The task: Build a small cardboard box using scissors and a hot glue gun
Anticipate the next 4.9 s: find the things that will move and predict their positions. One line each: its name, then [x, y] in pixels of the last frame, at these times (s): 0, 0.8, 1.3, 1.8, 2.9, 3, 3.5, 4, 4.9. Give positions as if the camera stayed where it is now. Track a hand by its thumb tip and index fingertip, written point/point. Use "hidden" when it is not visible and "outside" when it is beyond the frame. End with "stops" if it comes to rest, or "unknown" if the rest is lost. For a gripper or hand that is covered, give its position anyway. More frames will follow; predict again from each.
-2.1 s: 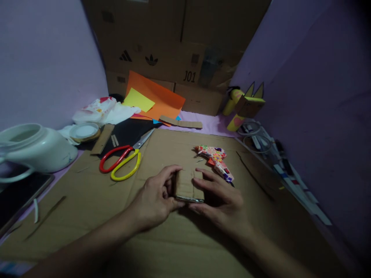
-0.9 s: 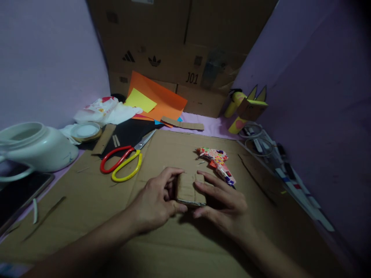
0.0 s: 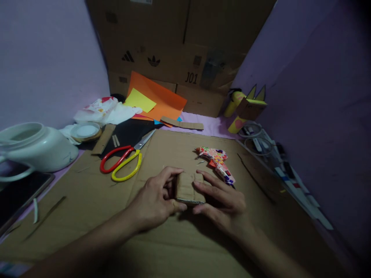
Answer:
small cardboard box: [190, 188] [190, 188] [190, 188] [191, 193] [186, 184] [183, 178] [174, 169] [171, 164] [174, 165]
colorful patterned hot glue gun: [217, 161] [217, 161] [217, 161] [217, 161] [217, 161] [217, 161] [225, 154] [218, 184] [206, 197]
left hand: [186, 206]/[185, 175] [186, 206]/[185, 175] [186, 206]/[185, 176] [174, 205]/[186, 175] [168, 194]/[179, 167] [165, 189]/[175, 163] [159, 180]/[167, 155] [154, 177]/[164, 151] [153, 180]/[168, 156]
right hand: [194, 209]/[194, 183] [193, 208]/[195, 180] [194, 205]/[194, 180] [195, 216]/[197, 185] [222, 201]/[229, 164] [226, 171]/[233, 158] [224, 167]/[225, 165] [215, 204]/[212, 203] [204, 213]/[192, 193]

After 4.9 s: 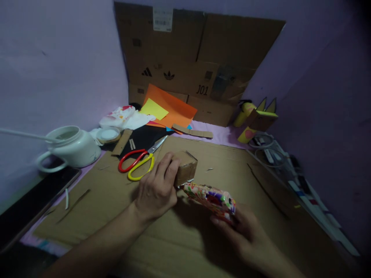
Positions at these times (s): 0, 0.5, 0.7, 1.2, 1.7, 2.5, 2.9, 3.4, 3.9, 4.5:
small cardboard box: [185, 168] [185, 169] [184, 168] [185, 169] [184, 168] [185, 174] [186, 175] [193, 184] [199, 196] [201, 204]
colorful patterned hot glue gun: [216, 201] [217, 199] [218, 198] [218, 197] [222, 195] [231, 189] [244, 174] [239, 173] [234, 177] [234, 177]
left hand: [166, 181]/[181, 160] [166, 180]/[180, 159] [166, 180]/[179, 159] [166, 180]/[180, 159] [166, 180]/[179, 159] [177, 183]/[179, 160] [171, 184]/[179, 161] [181, 194]/[185, 167] [184, 205]/[195, 178] [188, 223]/[194, 179]
right hand: [213, 216]/[202, 197] [214, 215]/[204, 196] [215, 214]/[205, 198] [215, 212]/[205, 199] [218, 209]/[209, 200] [226, 204]/[222, 204] [237, 187]/[233, 186] [234, 183]/[234, 187] [227, 198]/[238, 169] [202, 229]/[208, 180]

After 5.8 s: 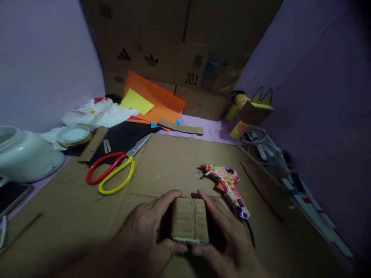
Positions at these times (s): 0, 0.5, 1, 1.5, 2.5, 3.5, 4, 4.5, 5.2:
small cardboard box: [190, 221] [190, 222] [191, 221] [191, 220] [190, 202] [182, 209] [191, 214] [188, 203] [190, 213]
left hand: [173, 242]/[177, 194] [174, 238]/[181, 195] [175, 234]/[182, 194] [174, 235]/[183, 196] [190, 230]/[186, 181] [181, 217]/[183, 194] [187, 235]/[186, 187] [191, 236]/[182, 185] [181, 233]/[183, 195]
right hand: [196, 252]/[199, 195] [195, 255]/[198, 194] [195, 254]/[198, 195] [193, 251]/[198, 197] [189, 224]/[199, 181] [190, 246]/[195, 190] [198, 247]/[206, 202] [198, 224]/[197, 201] [201, 237]/[203, 211]

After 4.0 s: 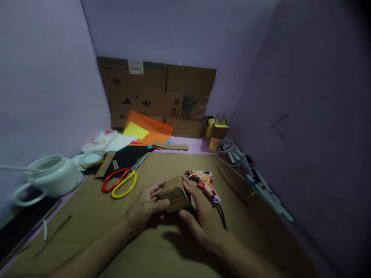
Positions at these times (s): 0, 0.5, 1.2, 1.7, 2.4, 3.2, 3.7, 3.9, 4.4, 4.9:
small cardboard box: [175, 195] [175, 192] [176, 196] [175, 198] [173, 196] [182, 202] [177, 203] [178, 205] [179, 209] [177, 199]
left hand: [172, 202]/[173, 183] [177, 210]/[171, 182] [171, 209]/[170, 184] [161, 210]/[167, 184] [166, 190]/[174, 202] [172, 214]/[165, 181] [145, 194]/[147, 175] [154, 202]/[154, 180] [174, 229]/[174, 188] [172, 217]/[169, 184]
right hand: [180, 213]/[182, 184] [183, 205]/[181, 191] [184, 211]/[183, 194] [184, 213]/[185, 196] [173, 225]/[180, 182] [185, 218]/[185, 184] [188, 224]/[185, 188] [184, 223]/[184, 190] [181, 224]/[181, 185] [179, 217]/[181, 185]

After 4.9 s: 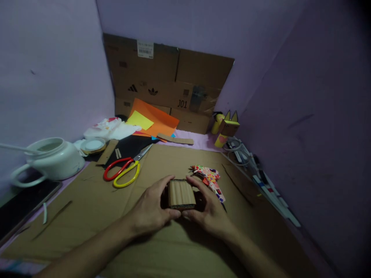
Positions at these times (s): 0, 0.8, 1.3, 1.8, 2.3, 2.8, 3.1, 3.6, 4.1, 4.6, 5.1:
small cardboard box: [181, 194] [180, 194] [180, 194] [180, 194] [180, 189] [181, 187] [183, 190] [179, 205] [178, 202] [167, 206] [167, 222]
left hand: [176, 211]/[174, 177] [176, 210]/[175, 179] [175, 210]/[175, 177] [175, 210]/[176, 176] [175, 189]/[173, 175] [175, 189]/[171, 177] [177, 191]/[172, 177] [179, 188]/[181, 197] [178, 185]/[178, 199] [174, 183]/[176, 181] [182, 212]/[177, 175]
right hand: [183, 212]/[186, 179] [187, 209]/[192, 203] [188, 210]/[191, 206] [187, 211]/[191, 207] [193, 192]/[195, 185] [178, 210]/[186, 176] [183, 206]/[190, 173] [190, 195]/[176, 193] [192, 205]/[181, 182] [184, 207]/[180, 198] [178, 245]/[173, 195]

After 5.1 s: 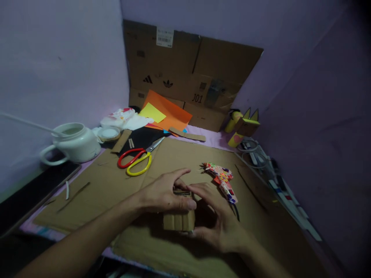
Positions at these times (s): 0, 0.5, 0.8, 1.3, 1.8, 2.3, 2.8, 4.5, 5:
small cardboard box: [179, 214] [195, 186] [194, 194] [196, 204] [197, 203] [197, 203] [197, 203] [198, 208] [198, 209]
left hand: [197, 206]/[190, 169] [199, 206]/[197, 171] [184, 212]/[199, 177] [184, 222]/[195, 201] [185, 214]/[191, 211] [185, 216]/[190, 211] [180, 215]/[196, 190] unknown
right hand: [189, 237]/[187, 189] [192, 200]/[207, 185] [198, 209]/[205, 183] [203, 218]/[203, 199] [204, 222]/[202, 210] [201, 222]/[205, 210] [203, 221]/[205, 189] [206, 226]/[205, 218] [206, 228]/[205, 195]

